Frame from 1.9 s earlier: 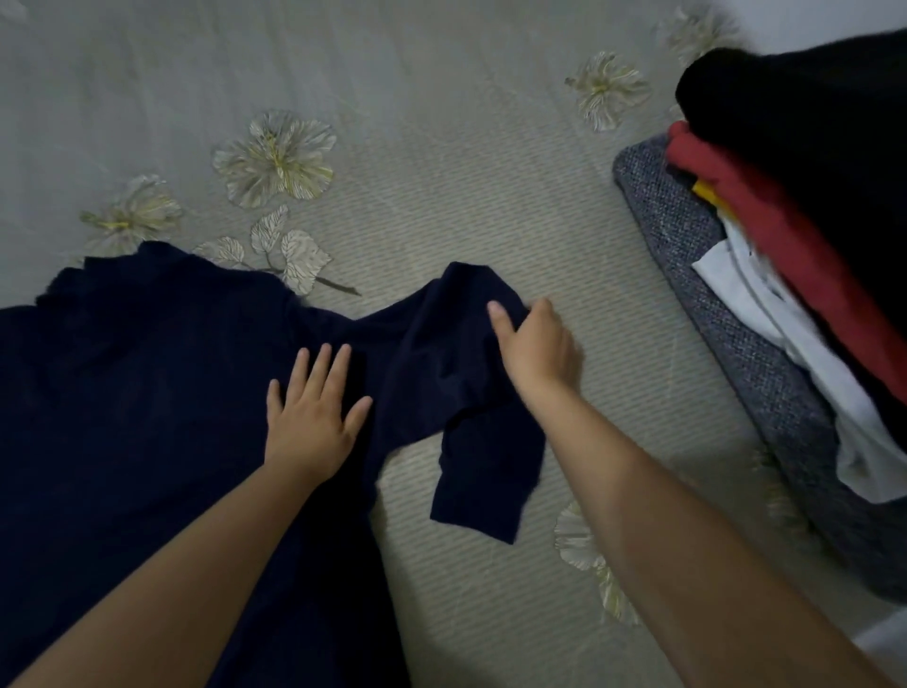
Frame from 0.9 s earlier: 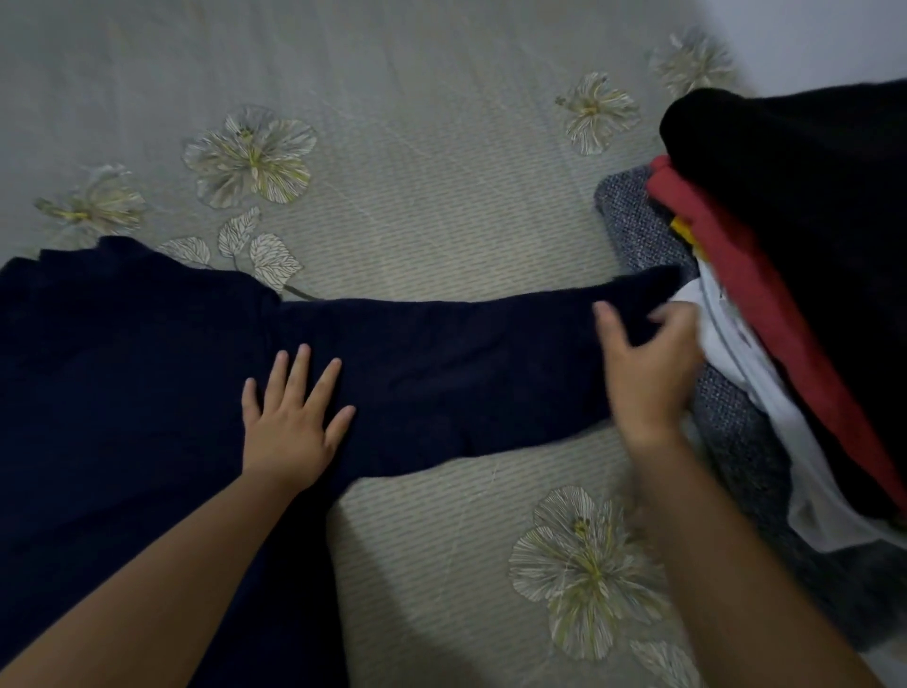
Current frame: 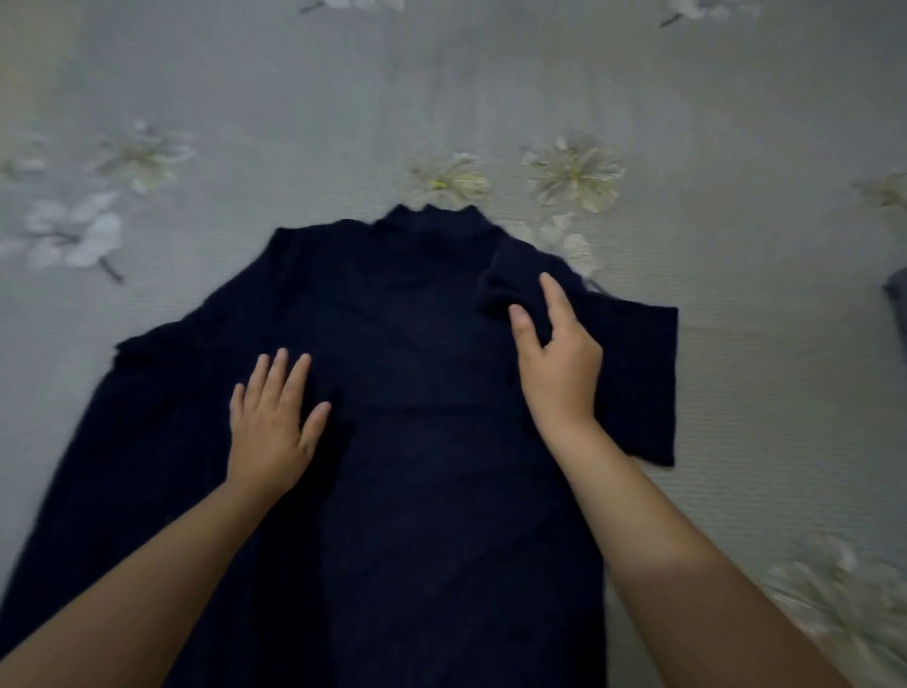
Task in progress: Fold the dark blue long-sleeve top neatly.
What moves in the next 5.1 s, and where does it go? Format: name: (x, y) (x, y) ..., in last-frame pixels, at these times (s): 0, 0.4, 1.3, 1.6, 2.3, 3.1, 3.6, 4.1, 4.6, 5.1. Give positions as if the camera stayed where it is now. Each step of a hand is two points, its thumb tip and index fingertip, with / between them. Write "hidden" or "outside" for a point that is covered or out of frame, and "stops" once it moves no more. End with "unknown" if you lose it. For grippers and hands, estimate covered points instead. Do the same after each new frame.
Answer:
dark blue long-sleeve top: (418, 461) (339, 471) (266, 392) (228, 367) (302, 374) (412, 436) (395, 484) (390, 517) (358, 623) (403, 417)
left hand: (326, 402)/(299, 353) (111, 449)/(59, 416) outside outside outside (561, 397)/(570, 327) (254, 579)/(196, 544) outside/(134, 683) outside (181, 397)/(116, 341)
right hand: (516, 303)/(548, 264) (290, 318)/(330, 285) (105, 379)/(212, 321) (108, 362)/(194, 314) (123, 365)/(211, 331) (669, 465)/(677, 421) (543, 647)/(611, 594) outside outside (600, 432)/(678, 398)

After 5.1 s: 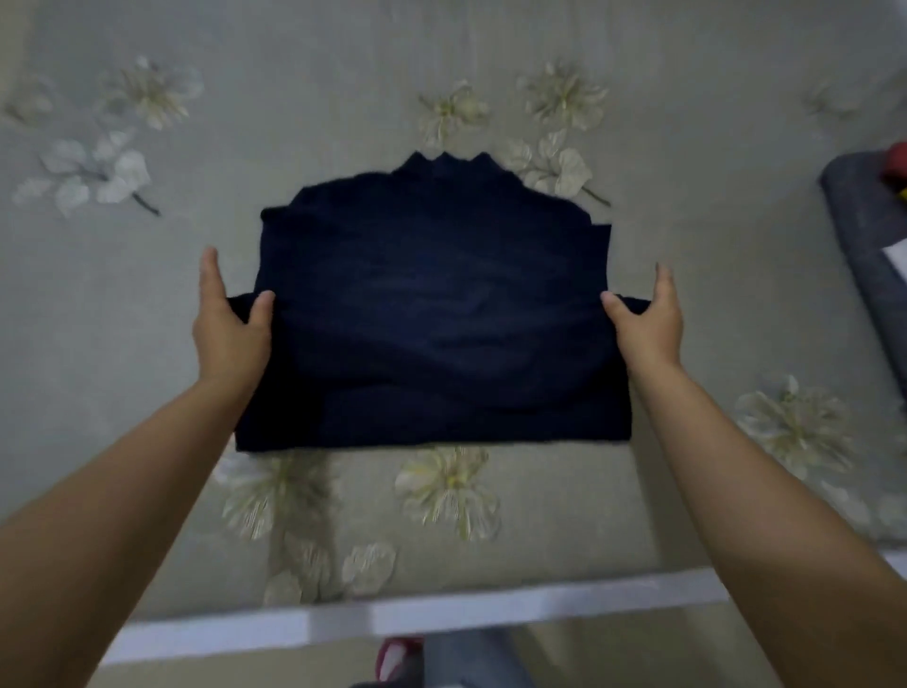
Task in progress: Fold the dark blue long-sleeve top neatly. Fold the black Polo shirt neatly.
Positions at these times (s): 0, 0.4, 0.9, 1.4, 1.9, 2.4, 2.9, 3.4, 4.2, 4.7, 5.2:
dark blue long-sleeve top: (437, 312) (440, 299) (442, 292) (431, 290) (545, 361) (579, 377) (492, 406) (471, 410) (619, 414) outside outside
left hand: (263, 288)/(200, 243) (285, 247)/(242, 201) (324, 196)/(283, 159) (376, 293)/(358, 254) (672, 292)/(688, 261) (694, 309)/(690, 280) (457, 371)/(466, 326) (423, 313)/(387, 240) (586, 291)/(604, 195) outside outside
right hand: (606, 290)/(663, 260) (590, 254)/(620, 220) (592, 216)/(619, 202) (565, 345)/(619, 334) (692, 402)/(752, 367) (719, 381)/(770, 381) (455, 506)/(500, 461) (493, 500)/(576, 517) (720, 460)/(810, 452) outside outside

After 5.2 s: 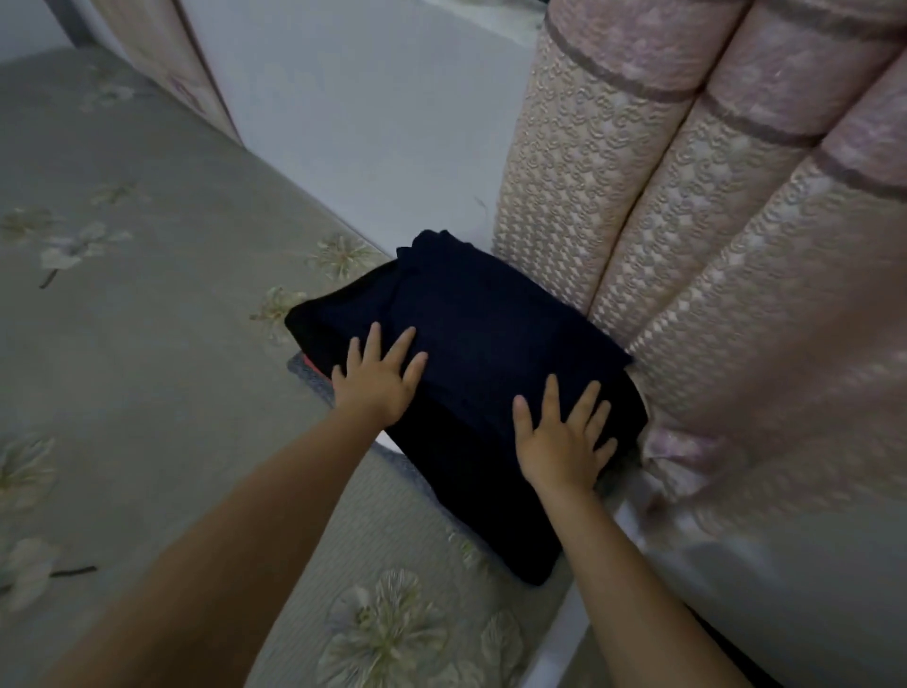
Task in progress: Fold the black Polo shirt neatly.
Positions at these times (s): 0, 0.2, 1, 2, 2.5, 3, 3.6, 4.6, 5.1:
left hand: (423, 352)/(409, 323) (381, 364)/(367, 326) unknown
right hand: (520, 397)/(555, 374) (502, 391)/(540, 358) unknown

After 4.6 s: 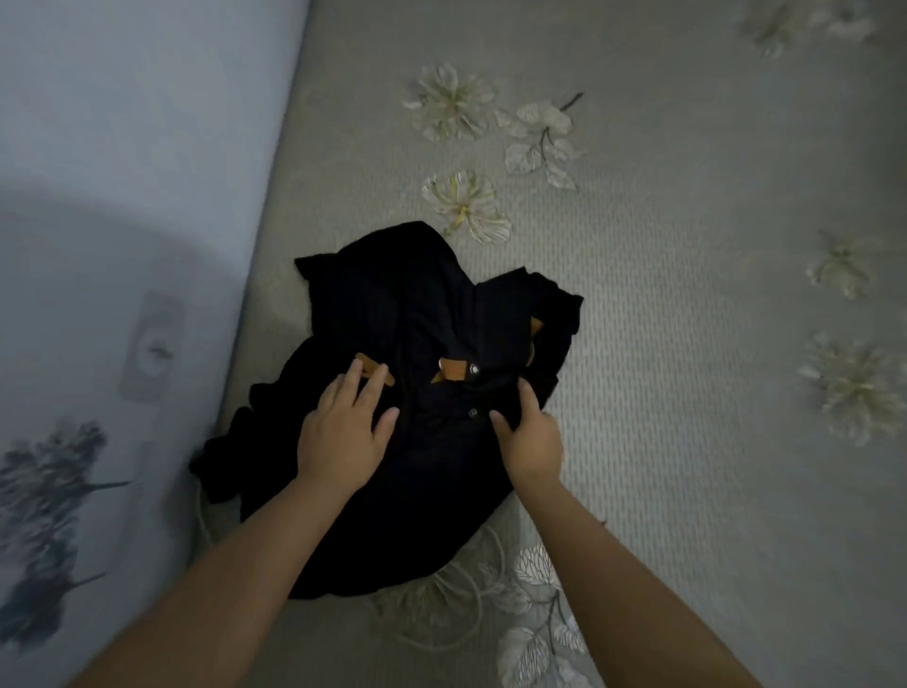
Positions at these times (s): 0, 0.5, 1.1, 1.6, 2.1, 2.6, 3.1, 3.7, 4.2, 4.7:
black polo shirt with orange trim: (411, 418) (500, 452) (577, 441) outside hidden outside outside outside outside outside
left hand: (395, 403)/(380, 364) (581, 344)/(572, 306) (637, 317)/(634, 322) unknown
right hand: (493, 409)/(526, 377) (760, 543)/(768, 515) (746, 432)/(748, 402) unknown

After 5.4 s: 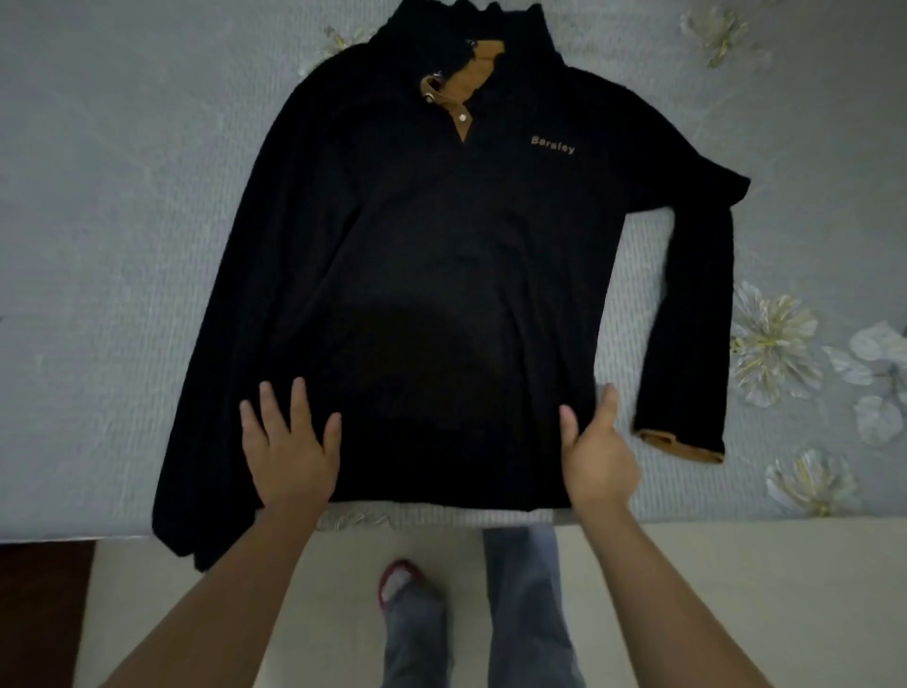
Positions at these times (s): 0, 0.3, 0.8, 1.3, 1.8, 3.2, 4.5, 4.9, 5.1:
black polo shirt with orange trim: (439, 284) (452, 311) (457, 303) (530, 241) (646, 204) (392, 247) (490, 245) (480, 271) (479, 264)
left hand: (340, 411)/(306, 406) (335, 463)/(304, 414) (422, 413)/(399, 384) (739, 223)/(704, 211) (833, 252)/(763, 218) (141, 147)/(79, 96) (527, 133)/(518, 88) (390, 213)/(374, 161) (390, 212)/(369, 153)
right hand: (570, 405)/(617, 379) (601, 497)/(653, 464) (671, 347)/(742, 336) outside outside (302, 158)/(337, 119) (646, 224)/(647, 223) (435, 216)/(463, 170) (509, 146)/(521, 170)

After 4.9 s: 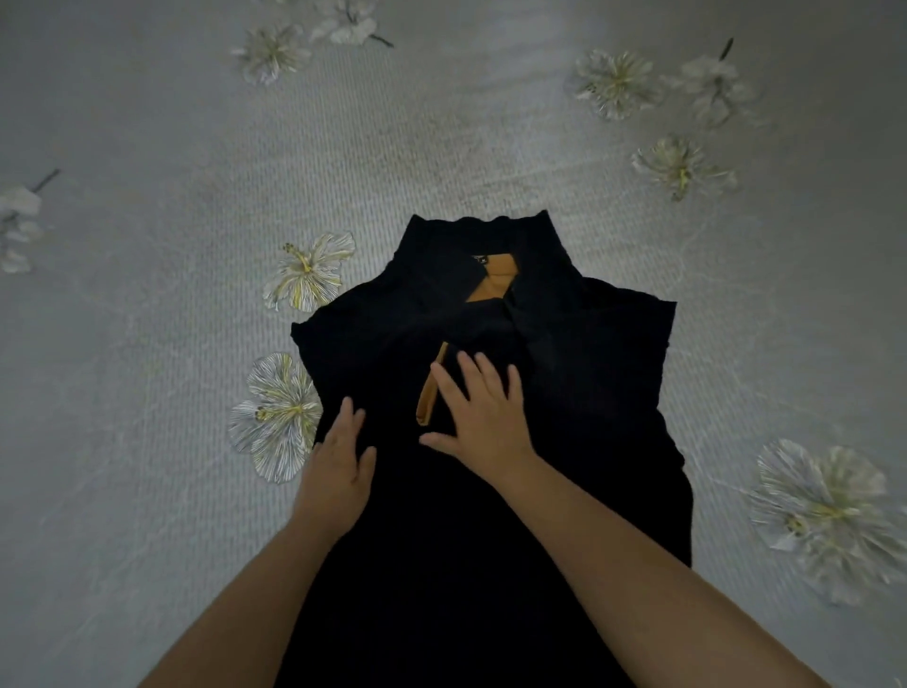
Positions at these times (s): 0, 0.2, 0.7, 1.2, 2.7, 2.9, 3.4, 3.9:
black polo shirt with orange trim: (482, 489) (479, 492) (483, 473) (466, 484) (492, 588) (510, 639) (515, 604) (480, 408)
left hand: (372, 444)/(347, 390) (372, 440)/(340, 383) (431, 438)/(431, 363) (324, 462)/(347, 407) outside outside outside/(234, 637) (281, 314)/(256, 304)
right hand: (421, 436)/(442, 372) (486, 355)/(504, 367) (672, 347)/(718, 329) (642, 396)/(665, 366) outside outside (798, 656)/(869, 590) (696, 310)/(731, 312)

